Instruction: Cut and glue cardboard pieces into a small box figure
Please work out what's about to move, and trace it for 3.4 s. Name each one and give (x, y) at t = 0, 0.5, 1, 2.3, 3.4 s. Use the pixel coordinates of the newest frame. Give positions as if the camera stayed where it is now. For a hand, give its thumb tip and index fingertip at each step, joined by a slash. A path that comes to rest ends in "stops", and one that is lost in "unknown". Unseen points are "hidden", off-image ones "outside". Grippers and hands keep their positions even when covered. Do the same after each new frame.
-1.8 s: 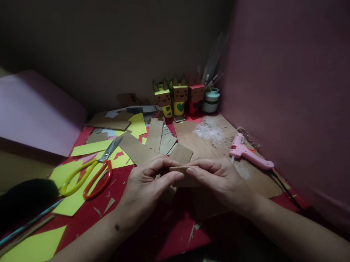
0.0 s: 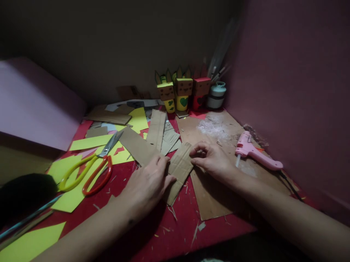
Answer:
short brown cardboard piece: (181, 164) (183, 161) (184, 149) (181, 152) (181, 168)
long corrugated cardboard strip: (173, 183) (173, 179) (174, 152) (171, 150) (169, 173)
left hand: (171, 174)/(168, 169) (178, 178)/(173, 172) (166, 152)/(166, 155) (158, 148)/(157, 135) (162, 164)/(160, 165)
right hand: (194, 161)/(191, 156) (194, 155)/(188, 144) (197, 148)/(202, 141) (194, 160)/(192, 144) (194, 169)/(188, 148)

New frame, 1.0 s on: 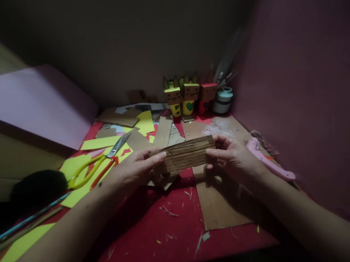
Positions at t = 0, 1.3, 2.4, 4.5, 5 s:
short brown cardboard piece: (190, 153) (187, 156) (186, 172) hidden (192, 169)
long corrugated cardboard strip: (179, 156) (176, 153) (174, 177) hidden (180, 175)
left hand: (171, 155)/(171, 158) (164, 151)/(163, 138) (167, 167)/(165, 168) (223, 72)/(221, 65) (216, 43)/(212, 45)
right hand: (203, 152)/(207, 146) (199, 165)/(197, 148) (199, 173)/(193, 152) unknown

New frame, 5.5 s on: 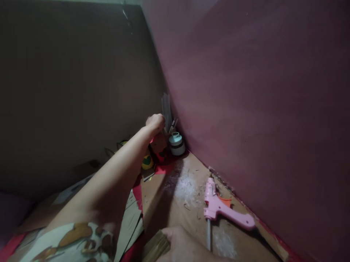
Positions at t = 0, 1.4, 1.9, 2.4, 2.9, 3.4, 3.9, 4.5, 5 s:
short brown cardboard piece: (157, 245) outside outside outside outside outside outside stops
long corrugated cardboard strip: (151, 252) outside outside outside outside outside outside outside outside

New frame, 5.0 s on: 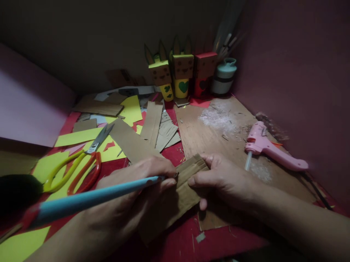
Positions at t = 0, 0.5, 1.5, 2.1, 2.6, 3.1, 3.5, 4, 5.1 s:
short brown cardboard piece: (184, 185) (183, 184) (188, 176) (194, 172) stops
long corrugated cardboard strip: (170, 200) (168, 200) (176, 188) (180, 188) (181, 191) (180, 194) (180, 194) (180, 195) (180, 192)
light blue pencil: (104, 194) (123, 186) (150, 174) (148, 174) (99, 152) (89, 158) (94, 158) (92, 161) outside
right hand: (187, 187)/(180, 179) (186, 184)/(184, 179) (195, 170)/(191, 164) (175, 195)/(167, 167) (175, 187)/(174, 158) (173, 189)/(172, 160) (173, 190)/(171, 161) (174, 190)/(171, 160) (176, 190)/(177, 157)

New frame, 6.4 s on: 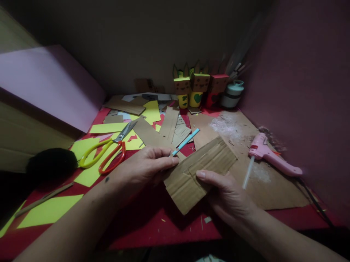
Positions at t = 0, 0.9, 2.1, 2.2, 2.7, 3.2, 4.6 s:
short brown cardboard piece: (211, 162) (208, 157) (210, 153) (211, 154) (211, 153) (216, 150) (218, 152)
long corrugated cardboard strip: (198, 175) (201, 177) (205, 174) (205, 174) (205, 173) (210, 171) (209, 172)
light blue pencil: (183, 145) (191, 152) (220, 202) (221, 203) (217, 197) (216, 200) hidden
left hand: (185, 161)/(181, 169) (195, 170)/(192, 177) (201, 200)/(210, 166) (200, 202)/(210, 166) (201, 204)/(206, 161) (201, 206)/(206, 165) unknown
right hand: (197, 171)/(194, 147) (199, 163)/(194, 157) (205, 161)/(201, 160) (204, 161)/(199, 158) (203, 159)/(200, 158) (205, 160)/(200, 157) (206, 164)/(197, 156)

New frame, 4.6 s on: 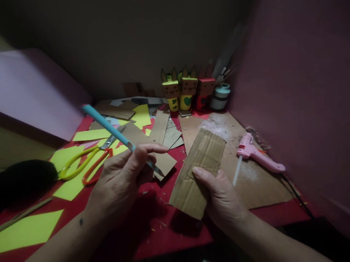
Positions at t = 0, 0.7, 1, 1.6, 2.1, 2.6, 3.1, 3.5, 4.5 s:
short brown cardboard piece: (206, 155) (199, 157) (199, 158) (199, 157) (199, 157) (199, 158) (200, 157) (200, 158) (203, 150)
long corrugated cardboard strip: (197, 176) (192, 179) (192, 180) (193, 180) (193, 181) (193, 181) (193, 181) (192, 181) (200, 168)
light blue pencil: hidden (112, 159) (116, 161) (117, 167) (116, 170) (116, 170) (103, 156) (142, 146) (144, 138)
wide smooth cardboard strip: (143, 140) (143, 140) (143, 140) (143, 140) (143, 140) (143, 140) (143, 140) (143, 140) (162, 145)
right hand: (194, 168)/(186, 160) (191, 169)/(186, 164) (190, 169)/(185, 161) (190, 170)/(183, 158) (190, 170)/(182, 157) (189, 170)/(182, 159) (191, 170)/(184, 156) (191, 170)/(183, 156) (193, 155)/(192, 151)

